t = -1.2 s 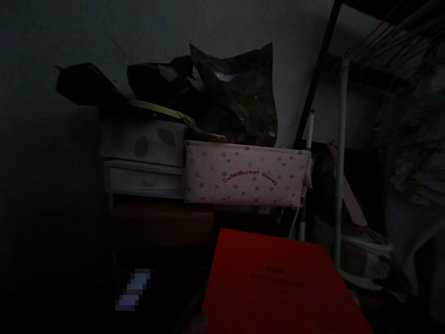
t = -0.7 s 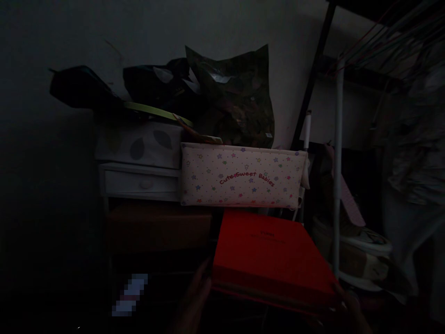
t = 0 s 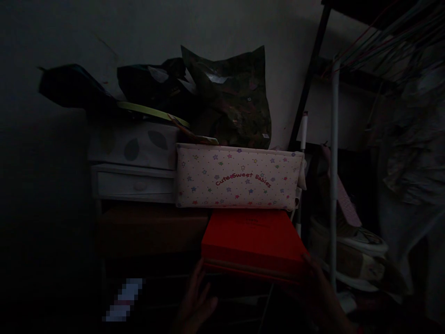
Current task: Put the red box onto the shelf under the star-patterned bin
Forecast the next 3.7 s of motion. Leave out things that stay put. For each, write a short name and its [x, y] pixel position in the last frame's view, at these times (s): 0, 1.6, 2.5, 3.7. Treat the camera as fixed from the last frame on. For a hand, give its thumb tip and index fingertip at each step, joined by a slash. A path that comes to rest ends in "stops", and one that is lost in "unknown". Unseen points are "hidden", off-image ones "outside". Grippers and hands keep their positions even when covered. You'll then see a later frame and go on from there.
red box: [254, 245] [246, 228] stops
left hand: [210, 293]/[200, 263] [203, 290]/[206, 272] [186, 270]/[189, 257] [195, 285]/[195, 264]

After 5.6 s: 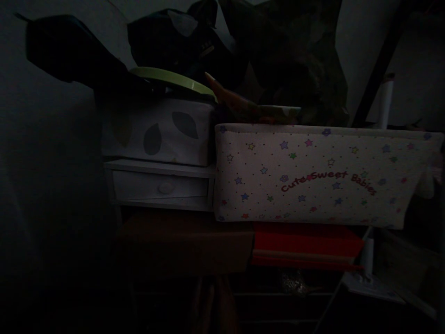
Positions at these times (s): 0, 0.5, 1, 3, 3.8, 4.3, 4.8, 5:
right hand: [208, 282]/[210, 272] [218, 281]/[221, 270] [219, 283]/[223, 272] [287, 282]/[290, 277] [267, 275]/[270, 262] [263, 275]/[266, 261] [293, 284]/[299, 268] [301, 290]/[295, 269]

